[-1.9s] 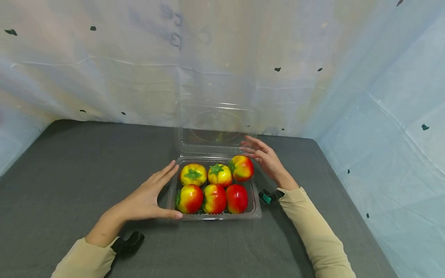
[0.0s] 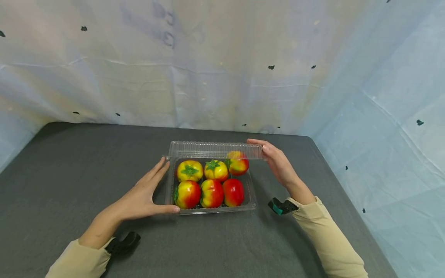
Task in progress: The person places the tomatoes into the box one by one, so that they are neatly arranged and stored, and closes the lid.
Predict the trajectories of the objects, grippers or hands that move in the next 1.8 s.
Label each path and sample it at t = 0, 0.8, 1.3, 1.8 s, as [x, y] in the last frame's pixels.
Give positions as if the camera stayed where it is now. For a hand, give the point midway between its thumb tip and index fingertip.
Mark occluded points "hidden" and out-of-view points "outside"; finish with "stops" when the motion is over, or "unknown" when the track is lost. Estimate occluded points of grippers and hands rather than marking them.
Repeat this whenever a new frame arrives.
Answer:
left hand: [171, 184] [156, 150] [165, 150] [170, 156]
right hand: [253, 144] [255, 148] [255, 153] [254, 156]

